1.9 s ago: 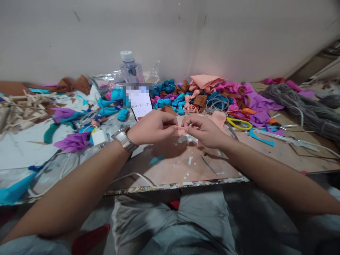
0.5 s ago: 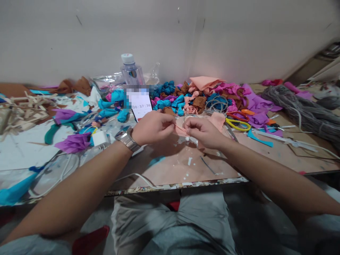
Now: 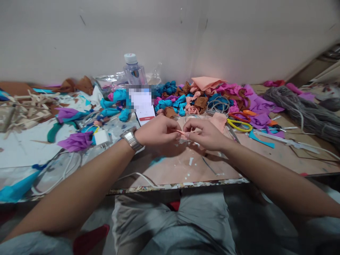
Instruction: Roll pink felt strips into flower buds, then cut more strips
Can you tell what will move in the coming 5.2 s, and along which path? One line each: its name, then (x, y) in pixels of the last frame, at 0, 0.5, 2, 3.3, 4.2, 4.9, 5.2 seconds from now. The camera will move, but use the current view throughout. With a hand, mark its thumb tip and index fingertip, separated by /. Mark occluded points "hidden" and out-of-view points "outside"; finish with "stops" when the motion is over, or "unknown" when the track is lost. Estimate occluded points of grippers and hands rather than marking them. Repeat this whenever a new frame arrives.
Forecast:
left hand: (181, 136)/(179, 139) (184, 138)/(180, 143) (184, 138)/(178, 141) (184, 135)/(181, 137) (183, 131)/(180, 134) (180, 126)/(176, 130) (185, 129)/(180, 132)
right hand: (184, 134)/(186, 136) (183, 135)/(183, 137) (184, 134)/(184, 138) (185, 133)/(185, 136) (186, 128)/(186, 133) stops

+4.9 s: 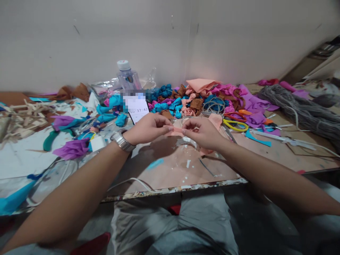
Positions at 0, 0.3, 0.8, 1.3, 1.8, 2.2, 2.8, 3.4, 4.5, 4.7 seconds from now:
left hand: (176, 129)/(172, 133) (181, 132)/(176, 135) (184, 137)/(180, 143) (182, 137)/(180, 140) (183, 135)/(179, 140) (181, 137)/(177, 140) (182, 135)/(178, 138) (182, 134)/(178, 138) (183, 133)/(180, 141) (184, 133)/(180, 141)

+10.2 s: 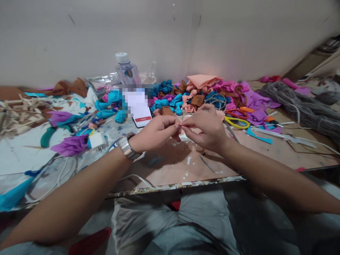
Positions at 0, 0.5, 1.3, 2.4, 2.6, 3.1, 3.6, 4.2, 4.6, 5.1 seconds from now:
small peach-pink felt strip: (180, 125) (180, 126) (180, 126) (183, 123) (185, 126) (174, 120) (172, 127) (171, 129) stops
left hand: (183, 126)/(180, 136) (183, 126)/(180, 137) (183, 125)/(178, 136) (180, 129)/(180, 132) (180, 130)/(180, 132) (174, 122)/(170, 131) (173, 128)/(172, 138) (174, 131)/(172, 142) stops
right hand: (183, 126)/(182, 128) (184, 127)/(182, 129) (182, 126)/(183, 129) (186, 127)/(188, 132) (185, 128)/(186, 133) (180, 114)/(178, 123) (173, 129)/(174, 131) (171, 132)/(171, 133) (172, 134)/(172, 134) (173, 134)/(173, 135)

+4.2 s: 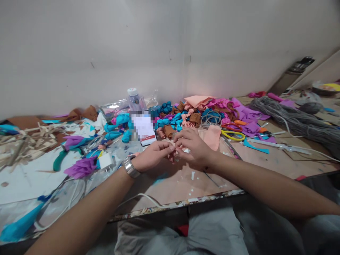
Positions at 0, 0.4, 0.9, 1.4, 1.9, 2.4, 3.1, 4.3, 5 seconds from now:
small peach-pink felt strip: (175, 146) (174, 147) (175, 148) (177, 149) (174, 155) (177, 153) (177, 153) (178, 148) (177, 150)
left hand: (178, 147)/(176, 158) (178, 148)/(175, 159) (177, 149)/(175, 159) (178, 149)/(177, 159) (176, 152)/(176, 161) (179, 151)/(177, 161) (175, 155)/(174, 160) (177, 150)/(175, 157) (178, 149)/(175, 160)
right hand: (175, 148)/(175, 150) (176, 150)/(176, 150) (177, 150)/(177, 151) (178, 151)/(179, 151) (178, 155)/(175, 155) (178, 151)/(178, 151) (179, 152)/(180, 154) (177, 149)/(174, 142) (177, 151)/(179, 151)

